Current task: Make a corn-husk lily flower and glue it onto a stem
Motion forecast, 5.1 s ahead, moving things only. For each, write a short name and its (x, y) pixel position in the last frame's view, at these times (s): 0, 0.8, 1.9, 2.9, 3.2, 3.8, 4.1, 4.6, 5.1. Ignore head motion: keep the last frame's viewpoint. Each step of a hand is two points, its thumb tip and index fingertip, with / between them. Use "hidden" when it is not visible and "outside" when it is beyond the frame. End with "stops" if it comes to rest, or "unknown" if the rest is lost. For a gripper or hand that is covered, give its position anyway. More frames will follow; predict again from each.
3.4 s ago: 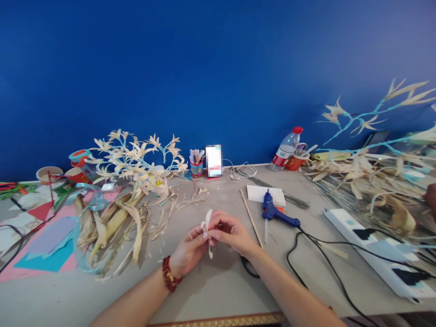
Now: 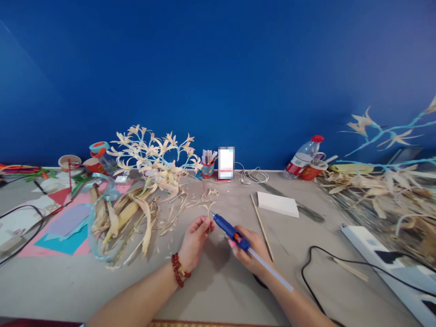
blue hot glue gun: (232, 233) (231, 233) (230, 232) (284, 217) stops
small corn-husk petal: hidden hidden hidden hidden hidden hidden (228, 198) (219, 219) (219, 225)
right hand: (230, 242)/(232, 243) (231, 241)/(237, 244) (230, 242)/(236, 246) (295, 226)/(292, 216) (253, 202)/(249, 199) (223, 195)/(221, 195) (227, 200)/(223, 200) (223, 222)/(220, 224) (223, 227)/(220, 228)

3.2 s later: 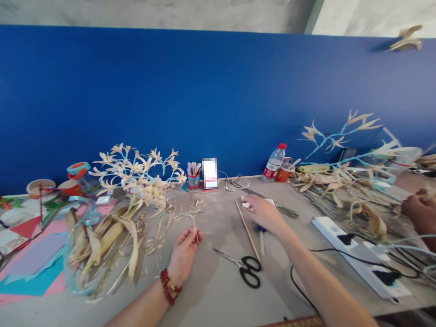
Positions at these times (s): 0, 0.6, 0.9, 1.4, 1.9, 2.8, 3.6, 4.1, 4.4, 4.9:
small corn-husk lily flower on a stem: (193, 219) (191, 219) (191, 219) (198, 221) (198, 222) (203, 229) (205, 230) (206, 230) (203, 227) (207, 236)
small corn-husk petal: hidden hidden (213, 206) (206, 228) (206, 233) (209, 221) (211, 223) (211, 223) (208, 222) (212, 232)
left hand: (196, 231)/(196, 231) (194, 229)/(193, 231) (194, 229)/(194, 230) (199, 231)/(199, 232) (201, 233)/(201, 236) (203, 235)/(204, 239) (205, 237)/(206, 240) (205, 237)/(207, 240) (203, 236)/(205, 238) (205, 240)/(207, 240)
right hand: (236, 207)/(233, 204) (209, 204)/(208, 205) (213, 208)/(210, 209) (210, 230)/(207, 232) (209, 235)/(207, 236) (211, 227)/(212, 230) (213, 228)/(210, 229) (212, 228)/(211, 228) (211, 233)/(210, 233) (210, 239)/(208, 237)

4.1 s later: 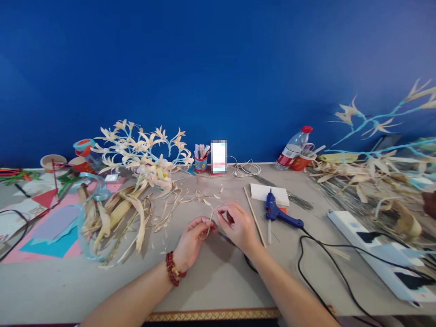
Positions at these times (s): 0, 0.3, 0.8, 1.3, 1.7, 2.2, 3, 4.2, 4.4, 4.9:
small corn-husk lily flower on a stem: (212, 215) (209, 213) (213, 222) (214, 222) (214, 223) (208, 217) (212, 213) (207, 207) (206, 207) (203, 206)
small corn-husk petal: (218, 209) (215, 207) (219, 218) (220, 219) (220, 219) hidden hidden hidden hidden hidden
left hand: (211, 222)/(213, 226) (209, 221)/(210, 223) (211, 225)/(213, 225) (211, 225)/(214, 225) (210, 226)/(215, 224) (211, 226)/(213, 228) (212, 225)/(212, 224) (207, 219)/(207, 222) (206, 218)/(206, 222) (204, 216)/(205, 222)
right hand: (219, 214)/(217, 214) (218, 219)/(217, 219) (216, 225)/(215, 223) (217, 226)/(214, 224) (217, 227)/(214, 222) (213, 224)/(212, 222) (213, 220)/(217, 225) (287, 222)/(279, 205) (287, 217)/(280, 204) (267, 213)/(264, 214)

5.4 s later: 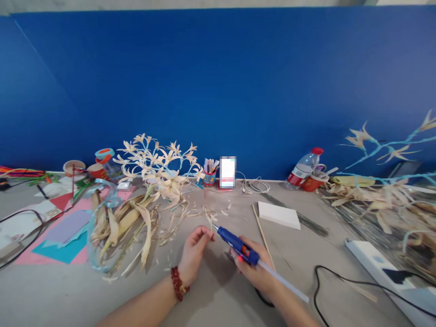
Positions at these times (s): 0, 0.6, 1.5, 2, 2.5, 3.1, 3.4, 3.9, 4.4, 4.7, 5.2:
blue hot glue gun: (238, 245) (237, 246) (236, 246) (235, 248) (235, 249) (234, 249) (235, 244) (285, 229) (286, 233) stops
small corn-husk petal: hidden hidden hidden hidden hidden hidden hidden hidden hidden (230, 207) (220, 228)
right hand: (233, 253)/(235, 256) (234, 253)/(240, 258) (234, 254)/(241, 258) (233, 255)/(241, 259) (235, 257)/(242, 260) (235, 258)/(242, 260) (238, 255)/(239, 252) (295, 240)/(291, 231) (247, 211)/(245, 207) (229, 209)/(231, 210) (222, 229)/(223, 232)

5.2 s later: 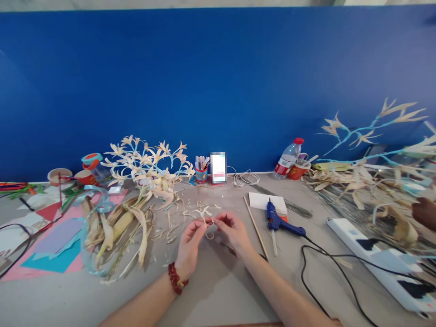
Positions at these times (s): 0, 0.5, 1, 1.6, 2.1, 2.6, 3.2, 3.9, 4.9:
small corn-husk lily flower on a stem: (203, 214) (205, 216) (211, 220) (211, 220) (212, 221) stops
small corn-husk petal: (213, 220) (216, 225) (216, 226) (215, 226) (215, 227) (216, 226) (217, 228) stops
left hand: (206, 226)/(207, 229) (207, 227)/(208, 230) (212, 232)/(212, 236) (213, 232)/(213, 238) (213, 232)/(214, 238) (214, 233)/(214, 238) (214, 234)/(213, 239) (213, 233)/(213, 239) (214, 234)/(216, 238)
right hand: (215, 220)/(216, 223) (218, 224)/(217, 225) (217, 224)/(214, 224) (218, 225)/(214, 224) (219, 225)/(214, 223) (220, 226)/(215, 223) (220, 227)/(216, 226) (219, 227)/(219, 227) (218, 229)/(220, 231)

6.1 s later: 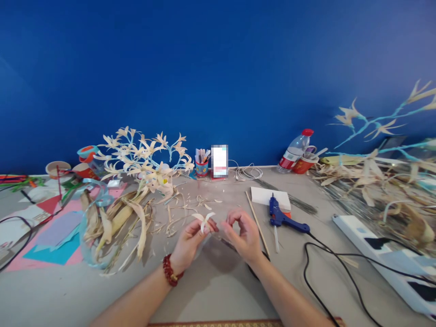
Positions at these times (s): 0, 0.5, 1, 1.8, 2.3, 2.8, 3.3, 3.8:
small corn-husk lily flower on a stem: (204, 221) (204, 219) (204, 220) (201, 220) (214, 224) (220, 218) stops
left hand: (209, 228)/(212, 233) (210, 229)/(212, 235) (209, 229)/(211, 235) (203, 236)/(202, 245) (216, 238)/(215, 250) (220, 229)/(221, 231) (217, 228)/(220, 233) (217, 230)/(220, 234)
right hand: (224, 222)/(231, 225) (224, 220)/(221, 206) (230, 220)/(225, 197) (224, 221)/(219, 222) (217, 233)/(208, 225) (219, 226)/(223, 229) (226, 227)/(225, 223) (227, 227)/(224, 227)

